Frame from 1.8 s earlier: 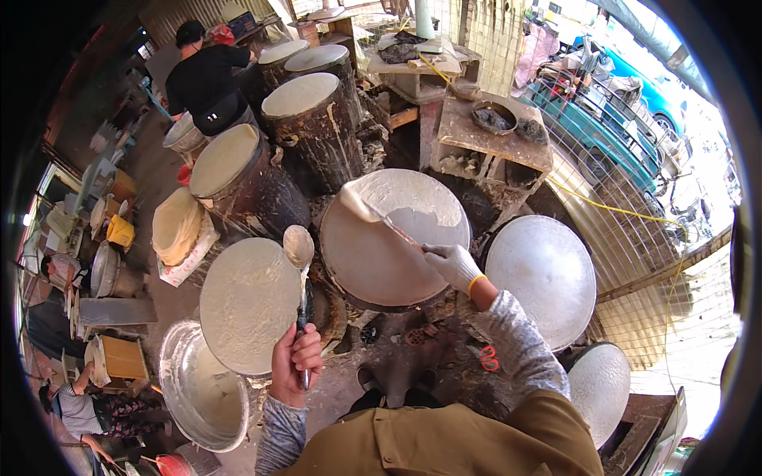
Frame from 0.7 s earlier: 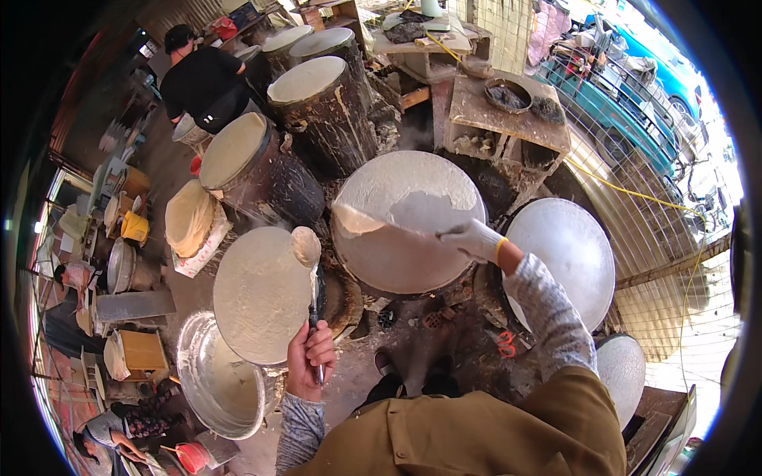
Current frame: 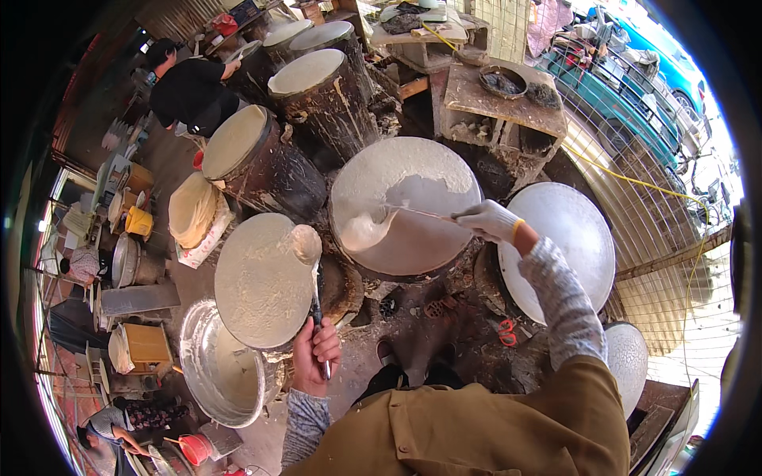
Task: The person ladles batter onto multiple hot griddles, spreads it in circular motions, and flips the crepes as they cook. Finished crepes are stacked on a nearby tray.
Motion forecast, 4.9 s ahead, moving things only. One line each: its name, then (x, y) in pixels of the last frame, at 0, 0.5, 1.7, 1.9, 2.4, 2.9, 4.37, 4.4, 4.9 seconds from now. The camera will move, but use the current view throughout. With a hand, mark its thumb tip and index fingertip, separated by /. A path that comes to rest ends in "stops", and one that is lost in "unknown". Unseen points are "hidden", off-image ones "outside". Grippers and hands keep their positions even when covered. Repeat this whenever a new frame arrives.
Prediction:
metal ladle with black handle: (316, 297) (309, 305) (309, 310) (316, 305) (340, 290) (357, 283) (341, 293) (342, 292) (347, 262)
long wooden batter spreader: (429, 215) (387, 220) (413, 280) (447, 234) (455, 202) (472, 191) (429, 228) (421, 224) (415, 242)
left hand: (311, 317)/(322, 324) (303, 321)/(311, 329) (302, 324)/(310, 334) (309, 321)/(318, 331) (328, 310)/(338, 320) (344, 302)/(352, 314) (331, 306)/(340, 320) (332, 306)/(341, 319) (343, 271)/(353, 285)
right hand: (461, 225)/(458, 227) (418, 270)/(419, 272) (427, 331)/(429, 331) (458, 289)/(458, 296) (472, 255)/(479, 246) (475, 221)/(478, 211) (443, 262)/(446, 252) (439, 263)/(442, 252) (450, 278)/(451, 267)

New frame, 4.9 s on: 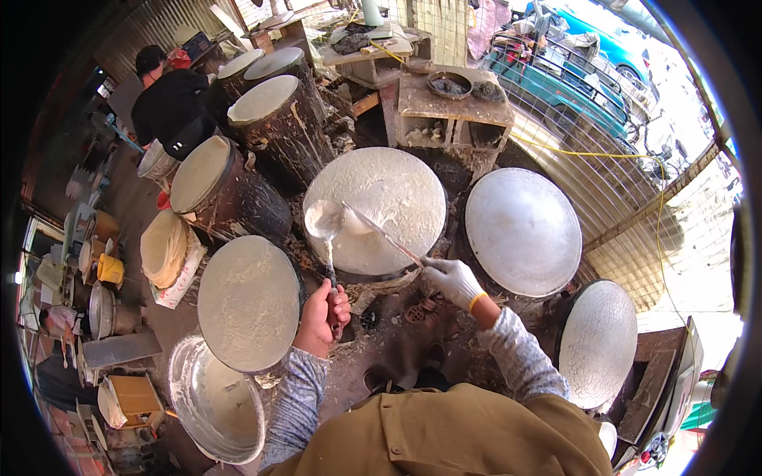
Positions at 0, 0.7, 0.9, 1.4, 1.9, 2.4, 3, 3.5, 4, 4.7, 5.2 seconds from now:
metal ladle with black handle: (330, 268) (261, 261) (170, 327) (233, 423) (256, 427) (254, 424) (177, 430) (156, 441) (159, 441) (176, 427) (194, 411)
long wooden batter spreader: (391, 240) (402, 237) (413, 214) (227, 388) (250, 402) (248, 393) (183, 408) (158, 404) (160, 400) (246, 408) (221, 355)
left hand: (327, 277)/(339, 289) (254, 292)/(259, 308) (173, 358)/(183, 374) (236, 428)/(245, 432) (263, 427)/(265, 428) (269, 420)/(274, 426) (189, 444)/(199, 447) (165, 451)/(172, 455) (176, 453)/(186, 456) (177, 434)/(183, 441) (194, 420)/(202, 429)
right hand: (429, 268)/(428, 258) (436, 275)/(430, 259) (444, 252)/(440, 236) (258, 385)/(249, 378) (260, 397)/(265, 393) (260, 392)/(264, 389) (208, 407)/(205, 399) (181, 401)/(181, 396) (190, 398)/(183, 390) (277, 413)/(270, 405) (277, 390)/(267, 372)

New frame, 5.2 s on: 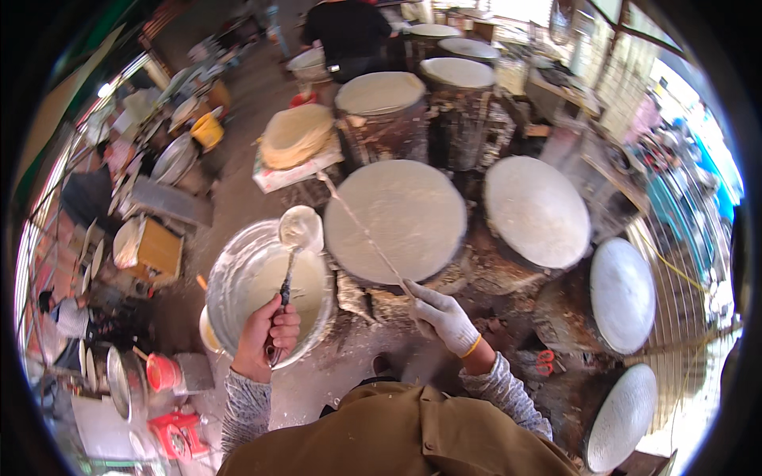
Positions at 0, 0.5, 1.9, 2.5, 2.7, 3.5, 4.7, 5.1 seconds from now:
metal ladle with black handle: (287, 283) (626, 275) (619, 259) (611, 265) (608, 261) (605, 270) (581, 270) (574, 272)
long wooden batter spreader: (371, 243) (629, 325) (635, 343) (631, 301) (636, 319) (622, 307) (617, 312) (614, 323)
left hand: (279, 293)/(284, 307) (617, 273)/(617, 290) (609, 263)/(608, 278) (597, 263)/(595, 281) (593, 264)/(592, 282) (591, 276)/(589, 295) (567, 277)/(567, 295) (562, 280)/(564, 297)
right hand: (416, 306)/(406, 286) (608, 373)/(610, 357) (613, 361)/(618, 358) (618, 324)/(620, 323) (626, 339)/(627, 338) (627, 335)/(626, 332) (630, 345)/(624, 342) (631, 353)/(625, 350)

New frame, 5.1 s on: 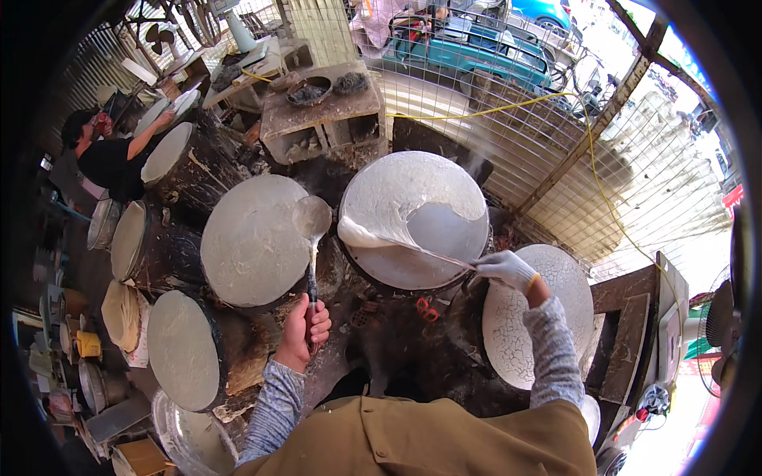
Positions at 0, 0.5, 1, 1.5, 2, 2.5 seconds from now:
metal ladle with black handle: (312, 274) (314, 281) (281, 294) (268, 292) (294, 293) (329, 294)
long wooden batter spreader: (431, 252) (441, 279) (402, 282) (401, 275) (427, 279) (456, 268)
left hand: (307, 292)/(318, 307) (303, 299)/(317, 318) (270, 310)/(280, 331) (258, 311)/(267, 332) (280, 310)/(289, 332) (314, 312)/(321, 334)
right hand: (479, 263)/(474, 261) (472, 313)/(470, 312) (387, 330)/(388, 331) (391, 316)/(392, 320) (420, 328)/(418, 333) (452, 320)/(454, 316)

